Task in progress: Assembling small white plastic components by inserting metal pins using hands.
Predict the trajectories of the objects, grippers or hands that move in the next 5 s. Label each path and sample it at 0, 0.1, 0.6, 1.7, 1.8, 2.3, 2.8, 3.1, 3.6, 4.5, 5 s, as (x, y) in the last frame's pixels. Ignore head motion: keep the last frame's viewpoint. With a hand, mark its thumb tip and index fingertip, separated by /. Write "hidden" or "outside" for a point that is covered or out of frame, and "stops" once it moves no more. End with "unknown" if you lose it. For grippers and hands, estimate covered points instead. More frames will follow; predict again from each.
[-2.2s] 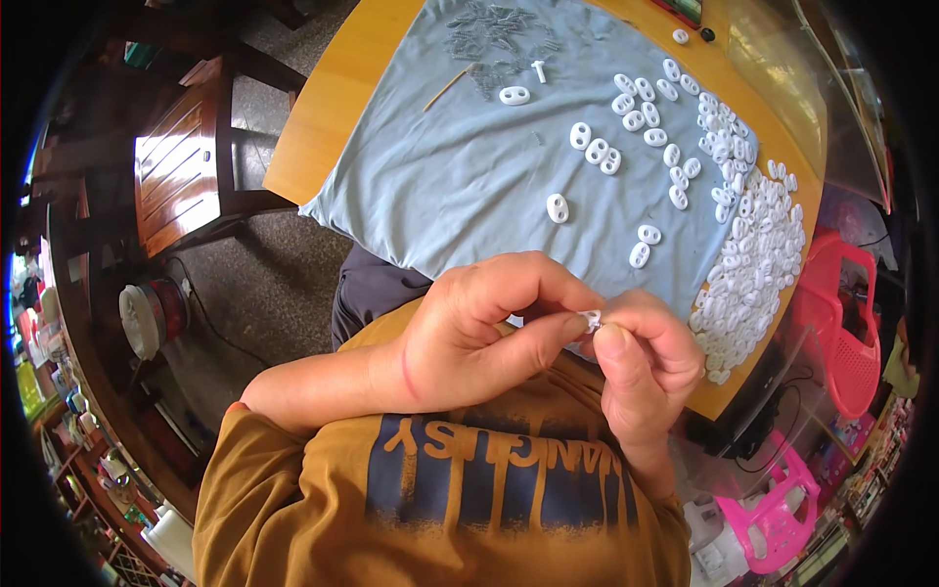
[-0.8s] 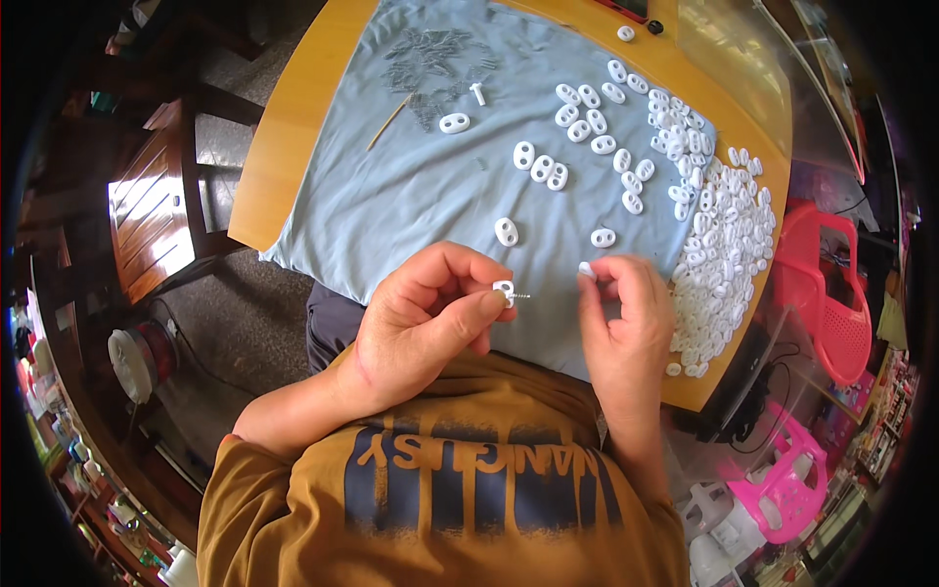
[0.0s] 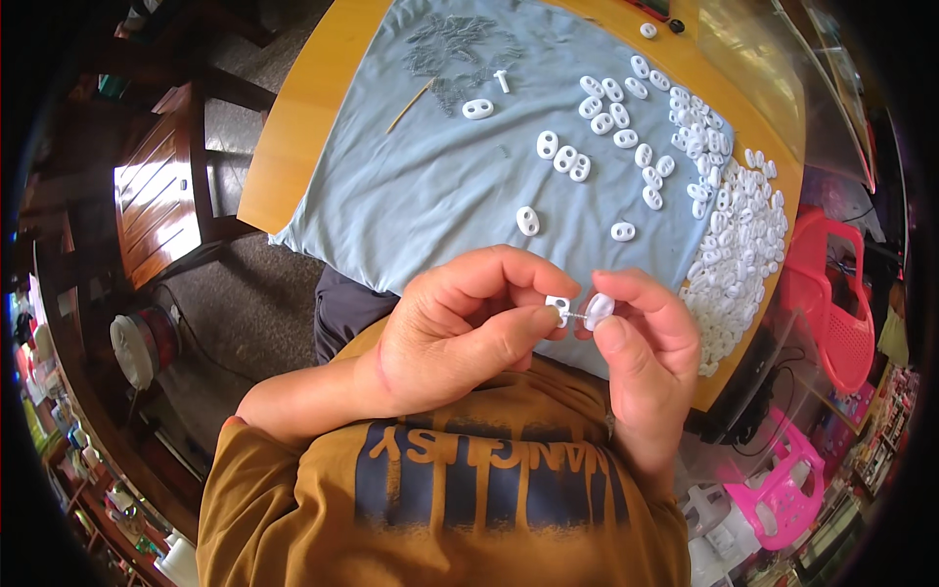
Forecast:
white plastic two-hole insert: (558, 310) (558, 310) (553, 304) (560, 301) (561, 301) (567, 310) (572, 331) (567, 327) (556, 264) hidden hidden
white oval plastic shell: (599, 311) (595, 313) (591, 308) (580, 300) (580, 299) (583, 301) (582, 327) (574, 325) (570, 260) hidden hidden
white oval plastic shell: (478, 109) (478, 109) (478, 109) (478, 109) (478, 109) (478, 109) (478, 109) (478, 109) (478, 109) (492, 115) (483, 139)
left hand: (540, 317)/(560, 290) (542, 319)/(562, 293) (539, 313)/(559, 288) (539, 328)/(570, 271) (537, 329)/(571, 268) (551, 329)/(581, 270) (550, 348)/(577, 297) (549, 343)/(571, 310) (534, 270)/(551, 234) (473, 125)/(484, 111) (489, 224)/(513, 196)
right hand: (607, 326)/(599, 276) (601, 330)/(596, 278) (591, 328)/(589, 279) (576, 322)/(583, 275) (570, 326)/(584, 269) (568, 331)/(585, 268) (575, 350)/(582, 294) (578, 345)/(578, 295) (576, 330)/(599, 263) (540, 303)/(535, 279) (532, 302)/(531, 287)

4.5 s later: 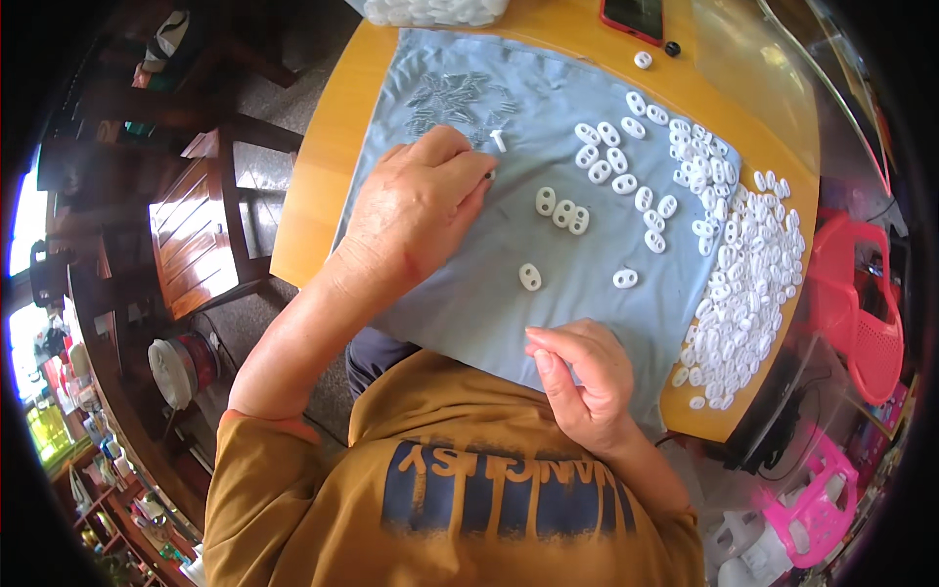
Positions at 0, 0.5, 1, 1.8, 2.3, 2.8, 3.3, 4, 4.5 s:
white oval plastic shell: (490, 173) (482, 200) stops
left hand: (475, 183)/(484, 168) (494, 279)/(513, 253) (513, 299)/(525, 284) (613, 280)/(667, 248) (673, 229)/(719, 199) (623, 264)/(675, 227) (664, 172)/(668, 161) (673, 184)/(676, 168) (556, 333)/(574, 313)
right hand: (544, 350)/(536, 331) (537, 350)/(532, 338) (535, 350)/(531, 338) (520, 368)/(521, 357) (520, 374)/(523, 361) (521, 376)/(524, 362) (523, 375)/(525, 359) (524, 372)/(521, 359) (598, 360)/(602, 333)

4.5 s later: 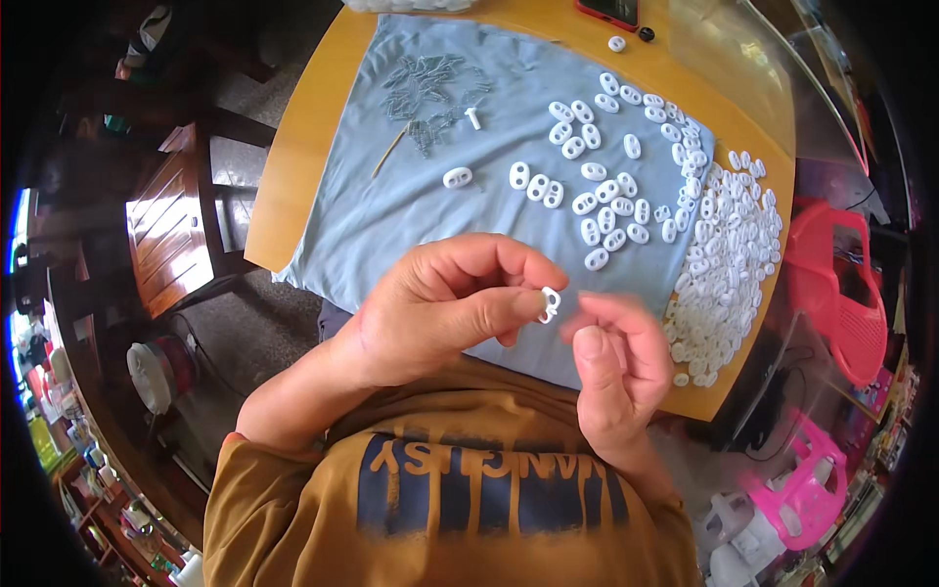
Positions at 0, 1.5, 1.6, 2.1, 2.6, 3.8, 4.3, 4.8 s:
white plastic two-hole insert: (549, 304) hidden hidden hidden hidden (505, 334) (499, 327) (499, 326)
small metal spring: hidden hidden hidden hidden hidden (517, 346) (509, 337) (495, 330)
left hand: (535, 302)/(552, 283) (473, 308)/(482, 290) (473, 308)/(481, 290) (474, 308)/(483, 288) (474, 308)/(483, 289) (491, 342)/(510, 316) (487, 338)/(500, 313) (482, 335)/(491, 316)
right hand: (579, 333)/(581, 305) (502, 83)/(507, 84) (502, 83)/(509, 83) (509, 89)/(511, 88) (512, 90)/(518, 86) (529, 348)/(534, 329) (521, 339)/(523, 317) (513, 332)/(505, 319)

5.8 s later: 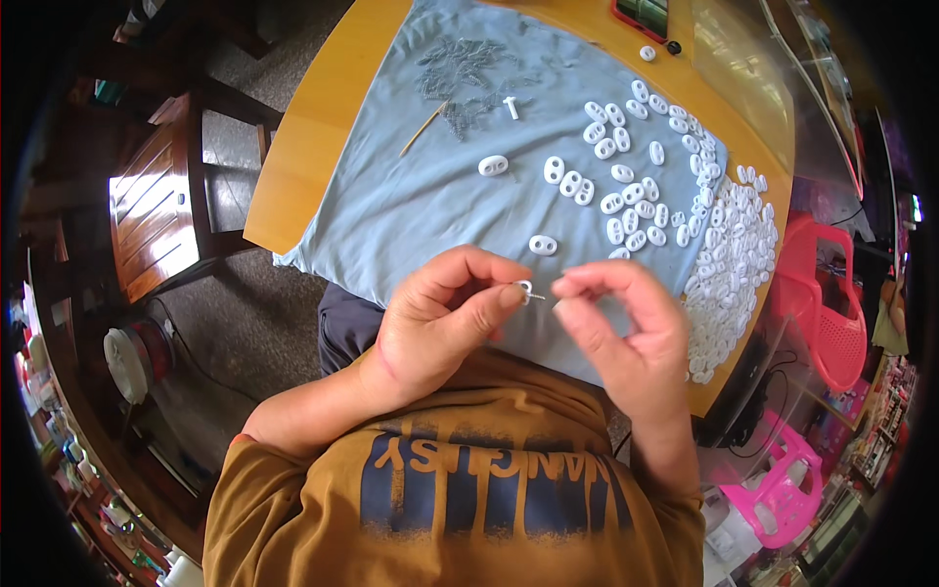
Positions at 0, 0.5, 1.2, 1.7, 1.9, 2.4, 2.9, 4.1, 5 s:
white plastic two-hole insert: (524, 291) (496, 276) (533, 304) (533, 306) (531, 303) (537, 299) (530, 286) (546, 314) (553, 311)
small metal spring: (537, 296) (513, 280) (551, 304) (550, 304) (548, 301) (555, 299) (548, 285) (561, 314) hidden
white oval plastic shell: (553, 170) (557, 175) (588, 281) (586, 289) (595, 286) (558, 306) (559, 309) (578, 316) (572, 307)
left hand: (518, 299)/(525, 283) (486, 283)/(493, 264) (521, 297)/(526, 284) (523, 301)/(525, 287) (523, 299)/(524, 286) (525, 298)/(526, 285) (523, 292)/(525, 274) (539, 319)/(542, 297) (542, 318)/(552, 289)
right hand: (563, 297)/(573, 277) (566, 181)/(567, 164) (604, 304)/(605, 275) (597, 305)/(595, 272) (608, 293)/(592, 263) (588, 297)/(565, 278) (571, 316)/(570, 291) (589, 320)/(589, 297) (584, 318)/(576, 288)

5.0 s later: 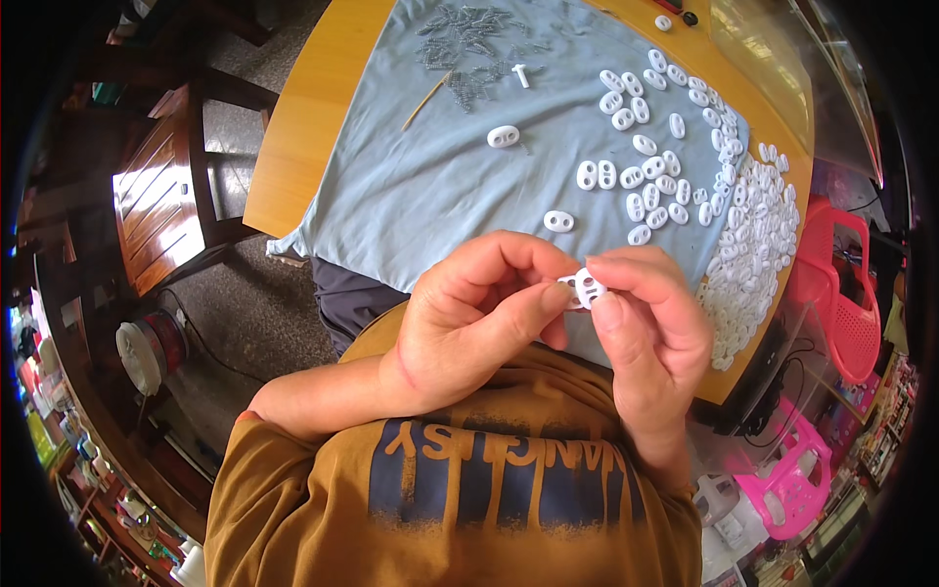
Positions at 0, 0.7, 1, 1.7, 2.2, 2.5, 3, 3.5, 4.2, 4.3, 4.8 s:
white plastic two-hole insert: (569, 292) (585, 304) (587, 307) (583, 307) (575, 235) hidden hidden hidden hidden hidden hidden
white oval plastic shell: (590, 288) (597, 295) (596, 295) (590, 307) (581, 231) hidden hidden hidden hidden hidden hidden
left hand: (557, 300)/(568, 268) (562, 323)/(589, 264) (567, 327)/(587, 271) (566, 323)/(579, 296) (560, 228)/(570, 207) unknown
right hand: (602, 300)/(594, 268) (590, 321)/(600, 256) (593, 323)/(596, 257) (593, 321)/(583, 270) (574, 308)/(600, 244) (559, 286)/(561, 260) (552, 293)/(551, 270) (573, 288)/(577, 261) (582, 301)/(583, 293) (581, 300)/(582, 292) (574, 314)/(576, 304)

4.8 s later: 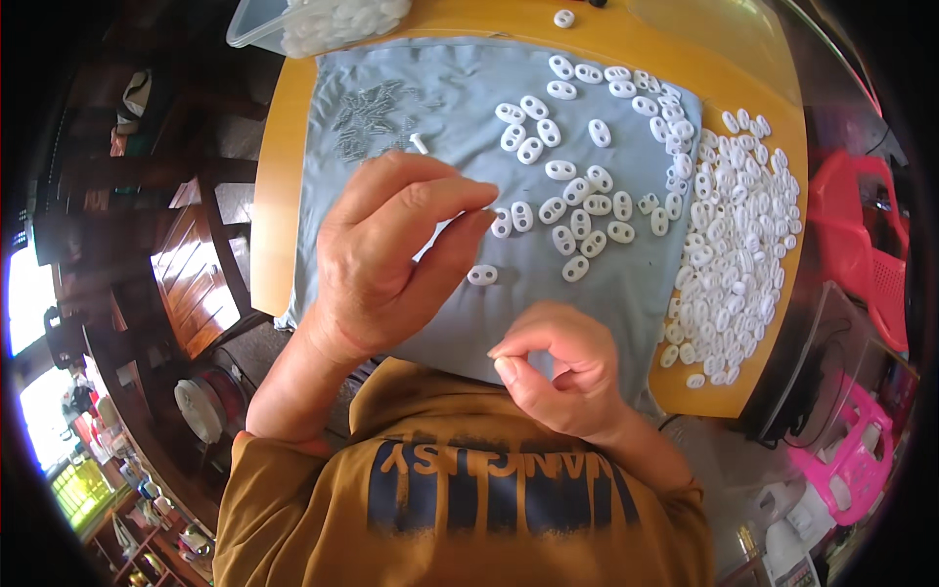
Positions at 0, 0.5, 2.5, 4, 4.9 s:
white plastic two-hole insert: (648, 203) (648, 203) (543, 325) (517, 348) (520, 348)
left hand: (474, 220)/(488, 194) (516, 270)/(549, 231) (521, 358)/(518, 328) (492, 352)/(492, 352) (501, 356)/(497, 364)
right hand: (507, 361)/(502, 353) (485, 368)/(488, 368) (563, 341)/(553, 313) (531, 359)/(526, 348) (525, 359)/(528, 350)

